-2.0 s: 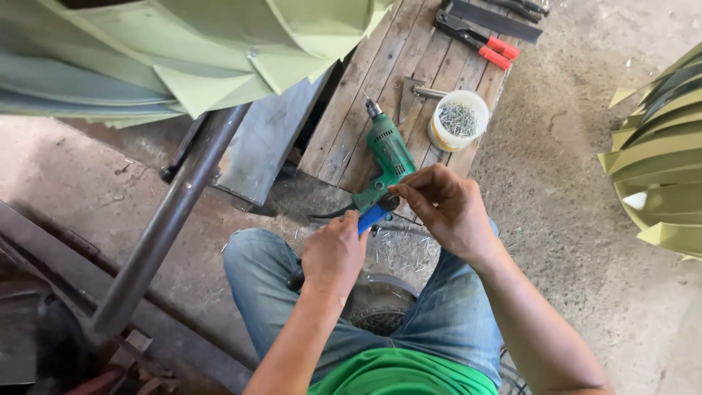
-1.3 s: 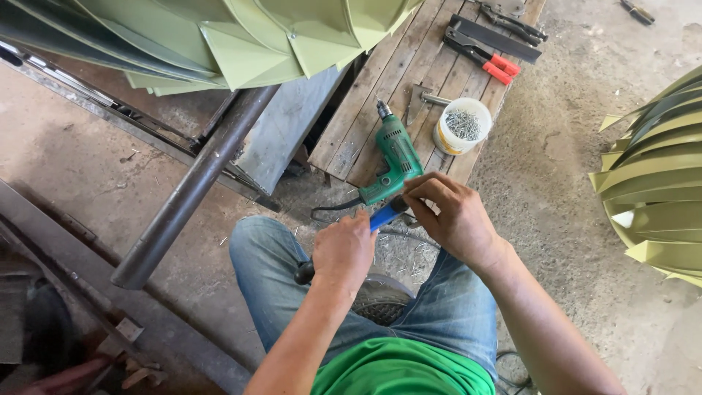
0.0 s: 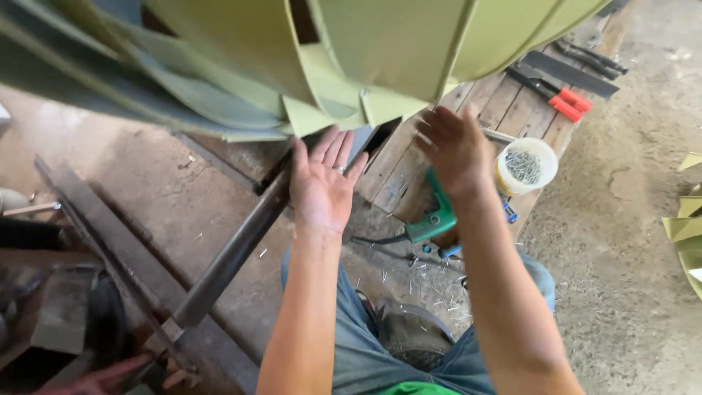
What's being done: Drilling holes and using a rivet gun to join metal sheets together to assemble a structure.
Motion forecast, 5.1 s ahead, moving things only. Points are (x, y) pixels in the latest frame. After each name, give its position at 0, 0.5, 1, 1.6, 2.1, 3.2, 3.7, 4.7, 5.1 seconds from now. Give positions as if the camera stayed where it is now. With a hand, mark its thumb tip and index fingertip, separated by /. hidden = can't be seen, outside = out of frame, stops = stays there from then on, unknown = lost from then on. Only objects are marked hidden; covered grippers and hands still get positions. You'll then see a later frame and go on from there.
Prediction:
green sheet-metal turbine ventilator: (307, 60) (274, 53) (270, 39) (291, 15) outside (264, 45) (290, 55) (294, 58) (300, 55)
left hand: (293, 144)/(340, 129) (142, 176)/(158, 171) (164, 148)/(165, 158) (276, 72)/outside (311, 88)/(273, 63) (376, 124)/(382, 119) (374, 116)/(368, 110) (356, 114)/(367, 108) (378, 114)/(383, 116)
right hand: (472, 107)/(435, 108) (428, 81)/(401, 73) (436, 80)/(407, 69) (441, 72)/(408, 70) (445, 71)/(423, 70) (390, 122)/(408, 87) (383, 104)/(416, 84) (387, 108)/(418, 87) (398, 117)/(434, 79)

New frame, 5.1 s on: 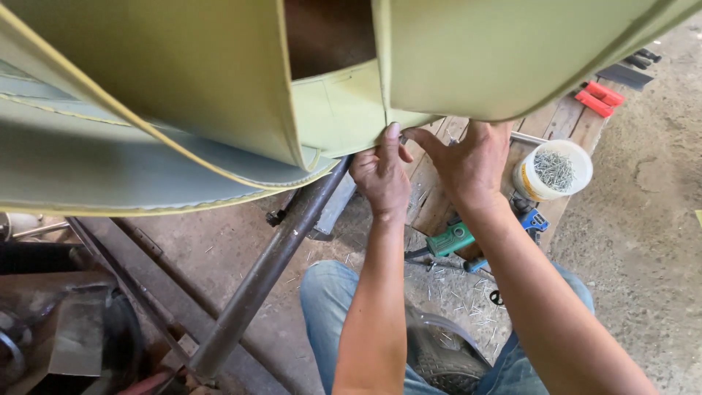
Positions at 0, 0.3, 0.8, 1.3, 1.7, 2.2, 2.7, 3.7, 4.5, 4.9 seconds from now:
green electric drill: (453, 236) (469, 199) (454, 196) (496, 268) (449, 281) (435, 284) (414, 300) outside outside (498, 229)
green sheet-metal turbine ventilator: (302, 88) (291, 87) (274, 85) (273, 81) (279, 77) (293, 80) (295, 82) (277, 75) (266, 95) (283, 99)
left hand: (390, 130)/(395, 131) (380, 126)/(388, 130) (371, 133)/(380, 137) (373, 128)/(382, 132) (377, 130)/(388, 141) (378, 131)/(379, 125) (379, 141)/(377, 131) (366, 135)/(364, 124) (369, 132)/(379, 139) (365, 140)/(373, 144)
right hand: (413, 134)/(455, 92) (450, 229)/(478, 229) (447, 208)/(459, 207) (519, 293)/(504, 234) (440, 313)/(489, 253) (429, 308)/(481, 251) (409, 309)/(455, 258) (396, 315)/(443, 260) (489, 221)/(466, 205) (458, 201)/(445, 207)

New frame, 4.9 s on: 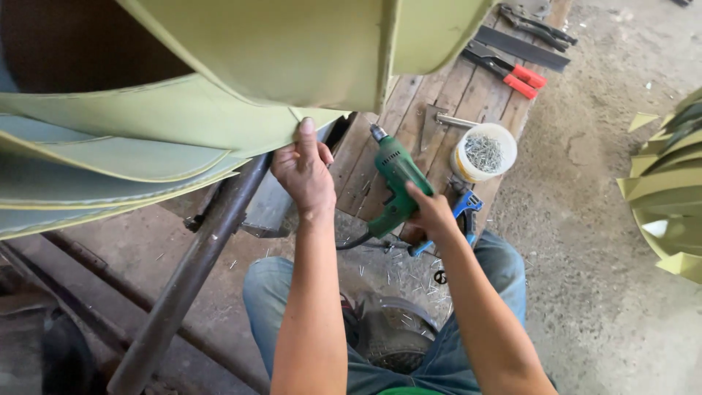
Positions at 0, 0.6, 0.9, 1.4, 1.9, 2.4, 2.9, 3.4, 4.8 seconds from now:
blue hand rivet gun: (465, 212) (455, 225) (326, 238) (255, 186) (192, 210) (186, 267) (274, 172) (283, 180) (413, 256)
green sheet-metal turbine ventilator: (219, 88) (196, 76) (204, 70) (212, 69) (223, 72) (207, 76) stops
left hand: (305, 122)/(314, 127) (303, 113)/(312, 116) (307, 112)/(317, 115) (312, 119)/(318, 117) (308, 135)/(312, 121) (336, 147)/(332, 132) (339, 146)/(332, 131) (335, 138)/(330, 126) (383, 235)/(378, 221)
right hand: (412, 182)/(403, 190) (447, 210)/(458, 208) (361, 187)/(408, 130) (326, 152)/(371, 126) (315, 155)/(346, 131) (329, 203)/(351, 144) (334, 172)/(338, 142) (329, 177)/(337, 141) (374, 256)/(364, 228)

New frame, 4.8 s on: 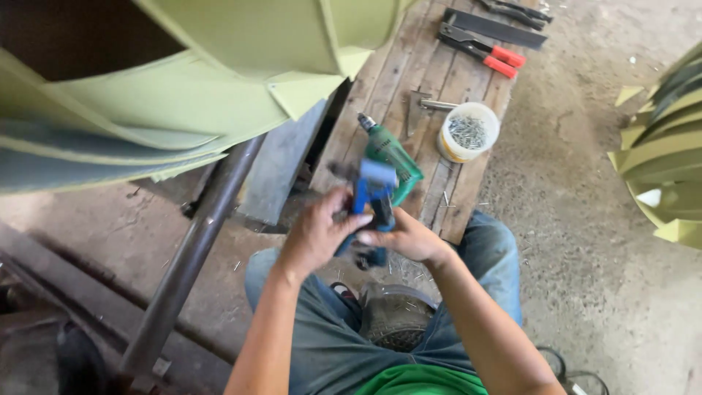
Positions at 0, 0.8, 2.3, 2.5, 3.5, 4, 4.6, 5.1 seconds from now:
blue hand rivet gun: (373, 203) (401, 219) (398, 224) (418, 213) (413, 215) (372, 204) stops
green electric drill: (392, 159) (392, 159) (392, 159) (392, 159) (384, 173) (375, 177) stops
green sheet-metal turbine ventilator: (186, 77) (186, 77) (186, 77) (186, 77) (186, 77) (224, 74) (221, 61) (219, 71)
left hand: (368, 215)/(363, 203) (395, 239)/(381, 228) (400, 241)/(385, 235) (409, 220)/(402, 220) (377, 205)/(367, 198) (195, 178)/(129, 175) (289, 135)/(302, 134) (276, 141)/(288, 121)
right hand: (363, 238)/(352, 214) (452, 160)/(457, 157) (414, 234)/(410, 202) (422, 234)/(423, 214) (415, 190)/(425, 176) (221, 158)/(225, 135) (301, 136)/(305, 100) (297, 128)/(309, 98)

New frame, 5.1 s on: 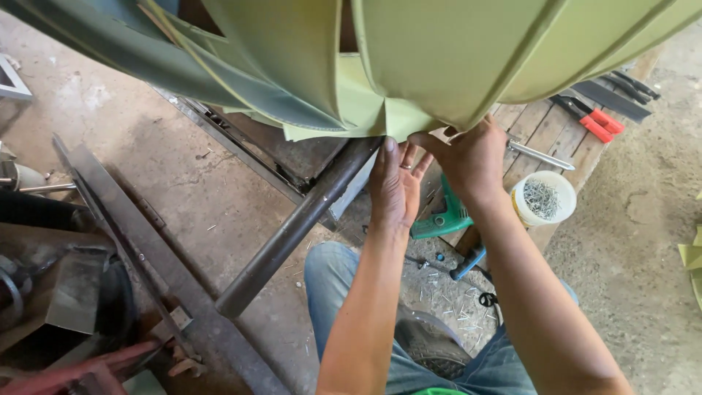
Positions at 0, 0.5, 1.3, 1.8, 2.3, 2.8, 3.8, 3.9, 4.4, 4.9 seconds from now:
green electric drill: (450, 212) (450, 212) (450, 212) (450, 212) (450, 212) (450, 212) (461, 203) (460, 204) (450, 195) (508, 255)
green sheet-metal turbine ventilator: (340, 60) (337, 42) (354, 46) (347, 57) (360, 62) (366, 67) (357, 54) (350, 61) (353, 47) (348, 56)
left hand: (387, 143)/(398, 126) (376, 141)/(394, 130) (431, 122)/(423, 105) (419, 115)/(427, 111) (428, 116)/(435, 109) (417, 117)/(431, 97) (427, 114)/(431, 119) (428, 116)/(432, 121) (424, 112)/(428, 118) (426, 109)/(431, 113)
right hand: (416, 137)/(438, 112) (455, 108)/(433, 96) (454, 114)/(497, 83) (447, 103)/(478, 82) (452, 109)/(477, 89) (448, 105)/(482, 90) (451, 219)/(480, 227) (448, 215)/(483, 227) (442, 207)/(467, 209) (544, 273)/(512, 244)

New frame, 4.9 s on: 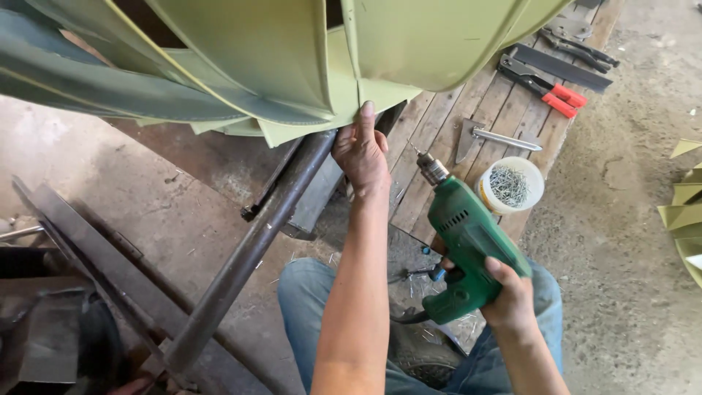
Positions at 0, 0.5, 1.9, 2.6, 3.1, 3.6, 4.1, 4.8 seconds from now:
blue hand rivet gun: (439, 272) (439, 272) (439, 272) (439, 272) (474, 231) (489, 190) (393, 126) (340, 143)
green electric drill: (469, 241) (439, 208) (413, 214) (413, 180) (421, 182) stops
green sheet-metal turbine ventilator: (280, 60) (282, 47) (291, 57) (291, 57) (324, 43) (259, 45) (271, 59) (263, 56)
left hand: (364, 105)/(372, 109) (370, 107)/(383, 113) (377, 125)/(377, 120) (358, 109)/(360, 112) (367, 101)/(370, 108) (358, 109)/(364, 109) (363, 113)/(368, 112) (397, 127)/(389, 123)
right hand: (497, 258)/(470, 230) (429, 258)/(474, 206) (402, 260)/(447, 210) (431, 180)/(417, 173) (453, 226)/(487, 227) (441, 187)/(474, 169) (375, 138)/(426, 121) (369, 152)/(382, 123)

